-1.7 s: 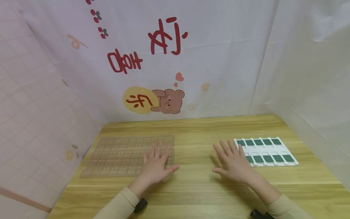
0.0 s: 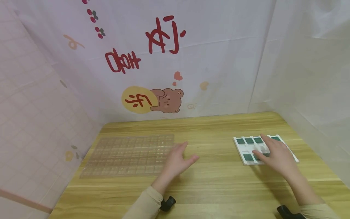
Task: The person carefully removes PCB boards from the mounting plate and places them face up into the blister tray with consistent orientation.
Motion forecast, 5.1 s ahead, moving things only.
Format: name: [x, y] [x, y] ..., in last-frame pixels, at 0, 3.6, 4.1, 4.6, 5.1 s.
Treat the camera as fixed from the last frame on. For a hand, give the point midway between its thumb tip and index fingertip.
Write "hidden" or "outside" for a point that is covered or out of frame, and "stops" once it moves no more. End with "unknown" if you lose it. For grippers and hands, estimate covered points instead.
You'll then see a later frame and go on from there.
white mounting plate: [265, 150] [265, 150] [258, 150] [256, 152] [253, 152]
small green PCB board: [240, 141] [240, 141] [234, 142] [231, 143] [229, 144]
small green PCB board: [248, 158] [248, 158] [241, 158] [238, 160] [235, 161]
left hand: [193, 149] [236, 148] [236, 155] [232, 156] [228, 156]

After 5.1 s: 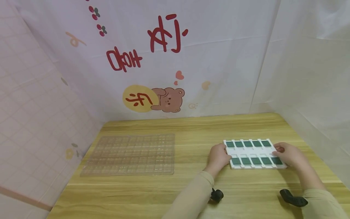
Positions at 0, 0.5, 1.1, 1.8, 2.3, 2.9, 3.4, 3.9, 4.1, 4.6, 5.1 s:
white mounting plate: [254, 153] [250, 154] [245, 154] [238, 153] [234, 153] [227, 152] [223, 152] [218, 152] [216, 152] [212, 152] [210, 152]
small green PCB board: [230, 144] [226, 145] [221, 145] [214, 144] [211, 144] [205, 143] [201, 143] [196, 144] [195, 143] [192, 143] [189, 143]
small green PCB board: [236, 161] [232, 162] [227, 162] [219, 161] [214, 160] [209, 159] [204, 159] [199, 159] [197, 159] [193, 159] [190, 159]
left hand: [229, 157] [224, 158] [220, 158] [212, 157] [207, 157] [202, 155] [197, 155] [192, 156] [191, 156] [187, 156] [183, 156]
right hand: [277, 150] [272, 150] [267, 150] [259, 150] [254, 150] [248, 149] [243, 149] [238, 149] [236, 149] [233, 149] [230, 150]

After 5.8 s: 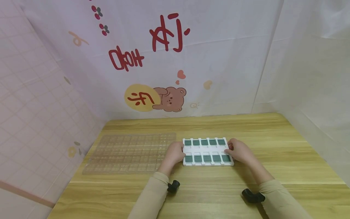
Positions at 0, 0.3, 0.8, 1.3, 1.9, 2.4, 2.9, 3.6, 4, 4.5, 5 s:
left hand: [182, 155] [182, 155] [181, 155] [180, 155] [182, 146] [186, 138] [188, 137] [189, 140] stops
right hand: [228, 150] [227, 150] [227, 150] [225, 150] [230, 144] [231, 139] [227, 143] [225, 145] stops

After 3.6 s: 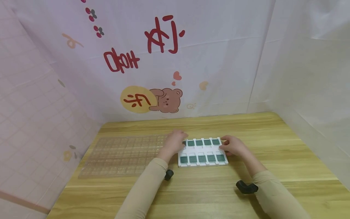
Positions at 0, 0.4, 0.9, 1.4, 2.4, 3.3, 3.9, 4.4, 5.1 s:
small green PCB board: [183, 143] [183, 143] [183, 143] [183, 143] [184, 144] [183, 143] [183, 143] [182, 143] [172, 141]
left hand: [186, 141] [185, 142] [185, 142] [185, 142] [184, 146] [184, 146] [185, 145] [184, 144] [174, 144]

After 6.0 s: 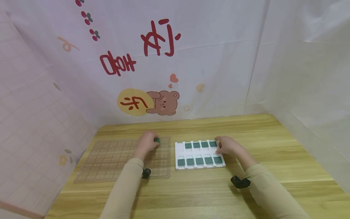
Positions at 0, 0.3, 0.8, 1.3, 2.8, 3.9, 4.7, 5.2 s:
left hand: [159, 142] [157, 143] [152, 142] [151, 142] [151, 143] [157, 136] [168, 144] [176, 150]

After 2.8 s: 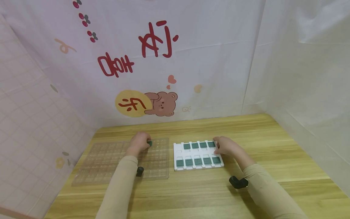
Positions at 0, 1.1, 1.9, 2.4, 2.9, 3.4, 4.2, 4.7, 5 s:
left hand: [149, 144] [155, 137] [167, 145] [174, 150] [180, 156] [182, 161] [182, 166] stops

